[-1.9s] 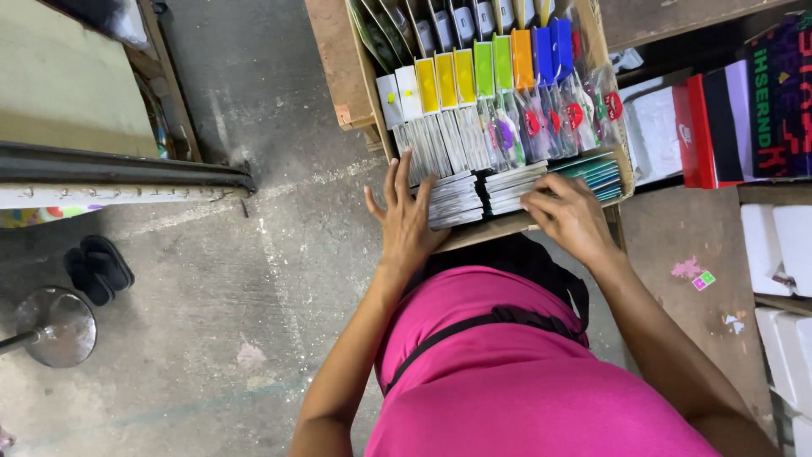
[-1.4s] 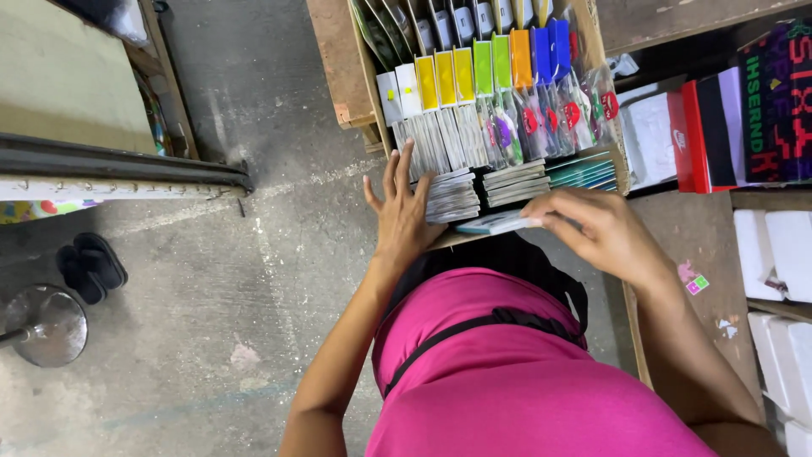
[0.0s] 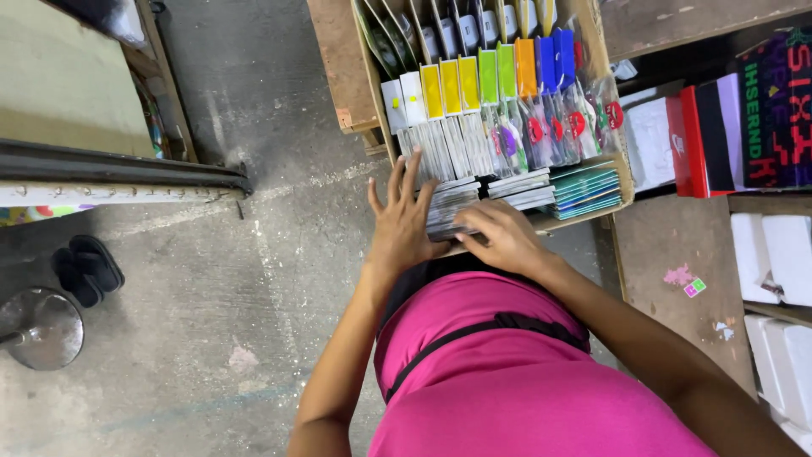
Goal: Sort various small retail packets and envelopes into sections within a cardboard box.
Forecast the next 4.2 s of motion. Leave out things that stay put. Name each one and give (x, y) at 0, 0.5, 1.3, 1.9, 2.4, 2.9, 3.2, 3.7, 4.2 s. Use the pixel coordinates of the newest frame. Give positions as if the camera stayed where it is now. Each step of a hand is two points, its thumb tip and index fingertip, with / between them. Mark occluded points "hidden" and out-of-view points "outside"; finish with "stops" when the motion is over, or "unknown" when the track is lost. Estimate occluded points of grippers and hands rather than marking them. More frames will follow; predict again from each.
flat packet with white header: (448, 232) (467, 231) (467, 231) (467, 231) hidden hidden hidden hidden hidden
flat packet with white header: hidden hidden (523, 213) (520, 211) (542, 224) (487, 242) (471, 238) (463, 238) (454, 239)
right hand: (459, 236)/(461, 223) (475, 243)/(459, 178) (520, 225)/(521, 193) (540, 212)/(547, 209) (583, 218)/(581, 217) (515, 247)/(516, 244) (488, 237)/(488, 231) (492, 242)/(480, 233) (472, 243)/(463, 237)

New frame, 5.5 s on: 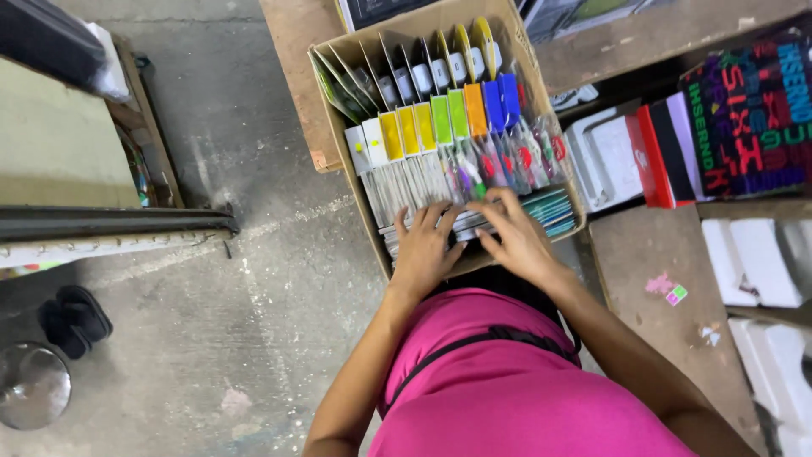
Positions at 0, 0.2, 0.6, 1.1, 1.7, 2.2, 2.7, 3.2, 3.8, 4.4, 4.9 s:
green packet with white header: hidden hidden hidden hidden hidden hidden hidden (487, 232) (530, 195) (479, 214) (464, 220)
left hand: (462, 249)/(458, 209) (465, 242)/(457, 207) (474, 242)/(466, 216) (470, 243)/(466, 213) (464, 241)/(460, 210) (469, 235)/(461, 225) (468, 242)/(458, 217) (470, 251)/(458, 215) (485, 254)/(479, 231) (475, 253)/(465, 239) (470, 251)/(459, 231)
right hand: (479, 236)/(472, 209) (482, 234)/(479, 218) (492, 236)/(483, 214) (500, 227)/(488, 206) (502, 227)/(490, 206) (511, 225)/(505, 212) (487, 233)/(485, 216) (515, 231)/(506, 224) (610, 173)/(606, 168) (505, 205)/(496, 201) (478, 219)/(476, 214)

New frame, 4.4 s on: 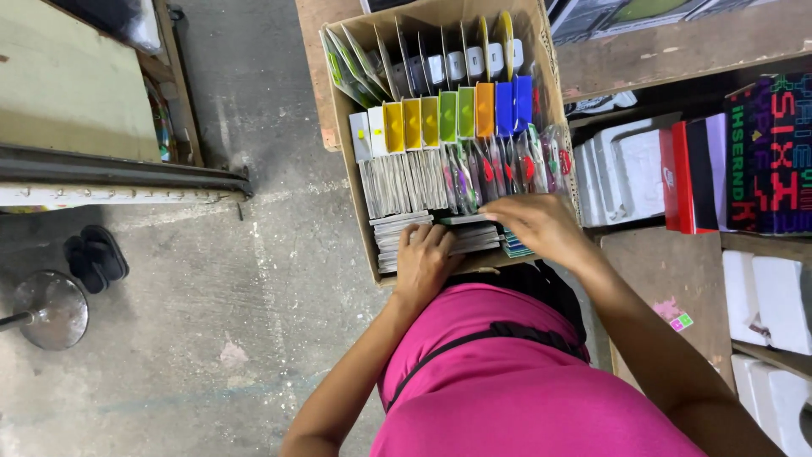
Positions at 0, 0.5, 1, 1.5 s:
left hand: (460, 254)/(452, 239) (456, 252)/(447, 230) (452, 241)/(445, 220) (464, 245)/(460, 219)
right hand: (495, 215)/(488, 208) (468, 222)/(468, 216) (474, 220)/(465, 206) (535, 243)/(535, 231)

